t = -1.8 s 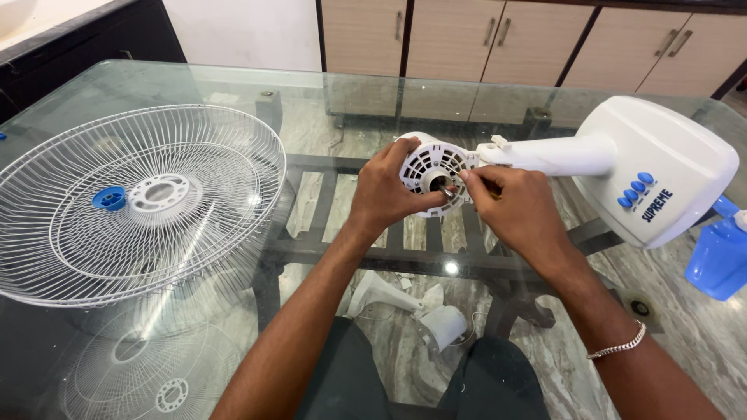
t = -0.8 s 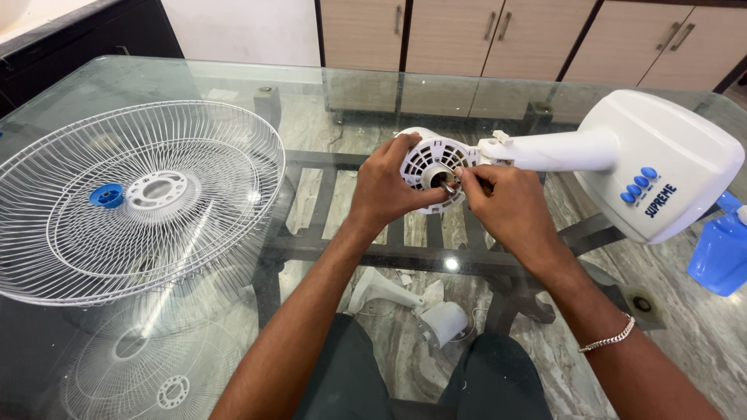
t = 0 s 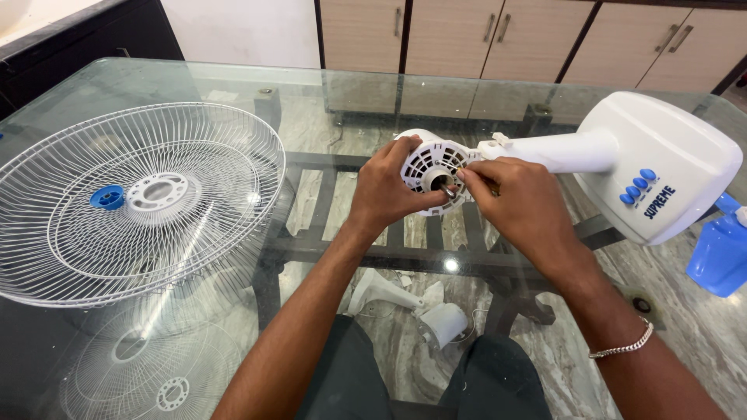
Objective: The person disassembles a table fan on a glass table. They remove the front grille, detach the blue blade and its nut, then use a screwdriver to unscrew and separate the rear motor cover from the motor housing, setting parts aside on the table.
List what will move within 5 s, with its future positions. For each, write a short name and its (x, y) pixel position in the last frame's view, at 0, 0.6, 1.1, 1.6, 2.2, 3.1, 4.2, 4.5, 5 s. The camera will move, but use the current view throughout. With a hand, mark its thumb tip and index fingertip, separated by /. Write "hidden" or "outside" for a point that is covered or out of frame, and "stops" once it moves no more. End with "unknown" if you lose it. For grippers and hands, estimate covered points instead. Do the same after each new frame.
yellow-handled screwdriver: (488, 186) (483, 188) (465, 174) (488, 185) (480, 186) (485, 187) (465, 176) (464, 172) (480, 185)

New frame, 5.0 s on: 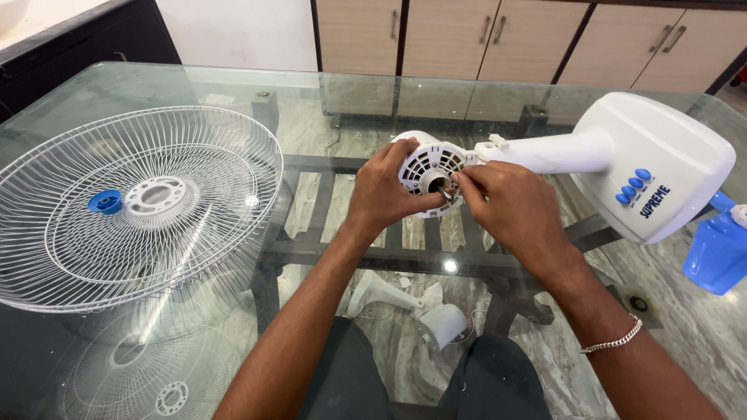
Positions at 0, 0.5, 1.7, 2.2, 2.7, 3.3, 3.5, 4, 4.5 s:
yellow-handled screwdriver: (476, 186) (472, 186) (480, 185) (477, 186) (458, 175) (475, 157) (514, 163) (537, 233) (545, 256)
right hand: (458, 183)/(463, 181) (455, 185)/(461, 179) (460, 181)/(464, 172) (456, 181)/(458, 175) (457, 188)/(459, 172) (477, 172)/(480, 153) (505, 174)/(515, 163) (524, 238)/(542, 237) (531, 232)/(551, 234)

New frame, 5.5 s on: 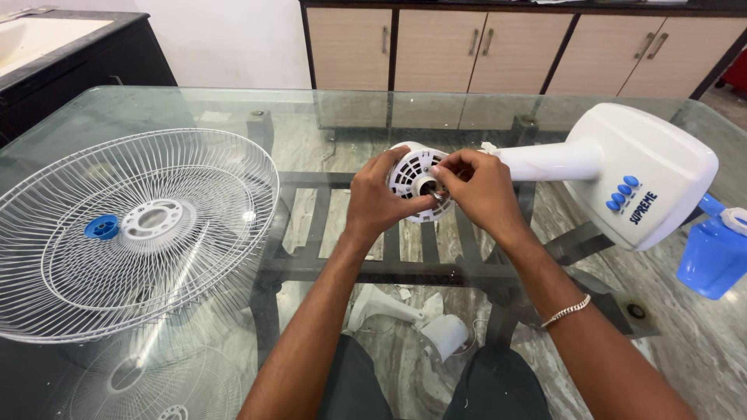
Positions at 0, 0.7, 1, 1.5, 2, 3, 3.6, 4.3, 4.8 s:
yellow-handled screwdriver: hidden hidden hidden hidden (543, 268) (491, 157) (470, 188) (454, 185) (454, 176)
right hand: (436, 170)/(441, 168) (423, 169)/(434, 175) (428, 169)/(434, 173) (433, 168)/(436, 163) (500, 223)/(506, 216) (494, 169)/(488, 150) (459, 189)/(455, 175) (450, 189)/(450, 176) (467, 189)/(456, 174)

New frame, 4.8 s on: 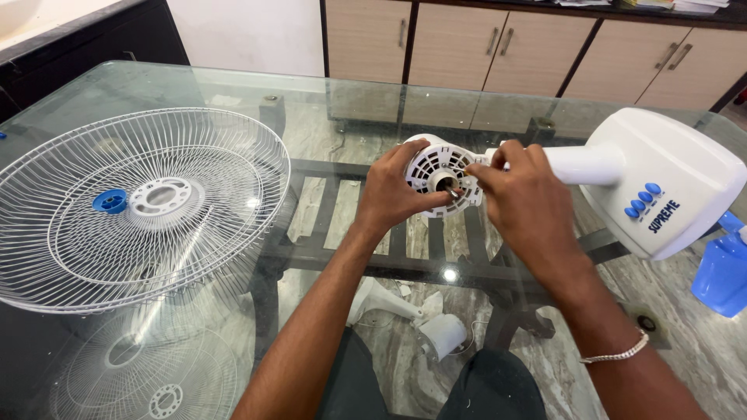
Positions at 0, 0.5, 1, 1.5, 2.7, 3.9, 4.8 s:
yellow-handled screwdriver: (470, 171) (485, 185) (483, 184) (473, 177) (484, 191) (481, 186) (471, 169)
right hand: (482, 186)/(471, 170) (470, 182)/(472, 173) (469, 182)/(471, 173) (472, 189)/(469, 172) (467, 187)/(471, 181) (465, 183)/(471, 175) (481, 182)/(473, 165)

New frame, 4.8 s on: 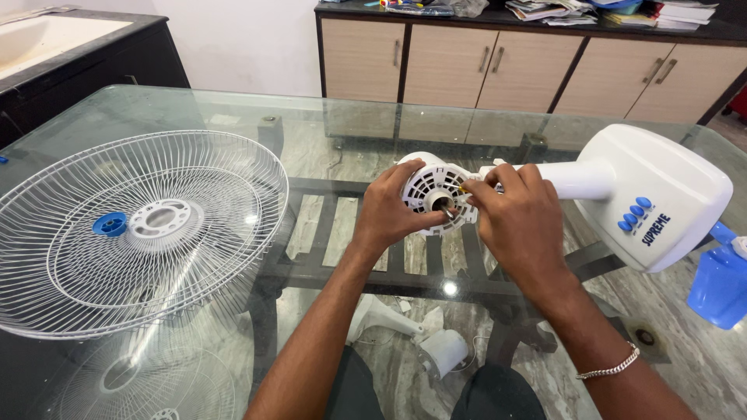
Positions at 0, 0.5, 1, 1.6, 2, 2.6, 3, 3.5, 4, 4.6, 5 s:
yellow-handled screwdriver: (466, 190) (480, 208) (475, 206) (468, 193) (536, 211) (567, 297) (567, 290) stops
right hand: (476, 202)/(468, 186) (464, 202)/(466, 198) (463, 202)/(465, 199) (471, 202)/(471, 186) (525, 214)/(535, 204) (547, 281)/(561, 280) (543, 259)/(558, 257) (467, 208)/(475, 206) (440, 186)/(451, 190) (445, 187)/(450, 189) (445, 192)/(451, 189)

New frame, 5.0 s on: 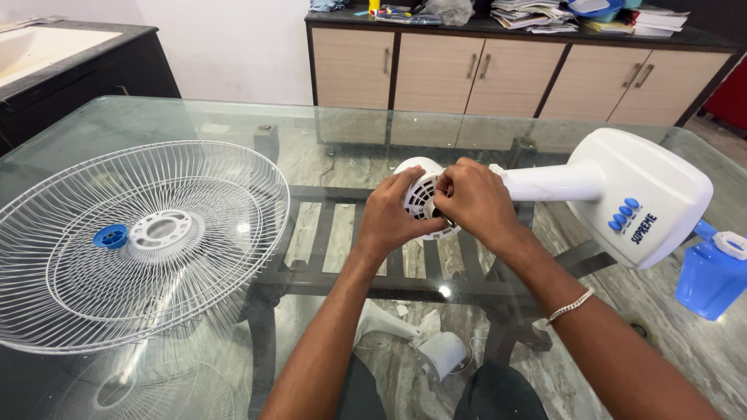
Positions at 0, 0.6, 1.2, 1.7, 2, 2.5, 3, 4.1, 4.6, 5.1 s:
small metal screw: hidden (457, 186) (502, 210) (518, 210) (547, 231) (684, 276) outside outside outside outside
left hand: (448, 222)/(422, 170) (448, 224)/(418, 171) (434, 238)/(417, 178) (435, 211)/(407, 176) (425, 221)/(401, 193) (429, 223)/(416, 201) (431, 224)/(419, 202) (430, 222)/(418, 204) stops
right hand: (440, 196)/(445, 193) (461, 192)/(466, 187) (504, 218)/(508, 208) (522, 219)/(523, 206) (553, 242)/(549, 227) (690, 288)/(687, 276) outside outside outside outside

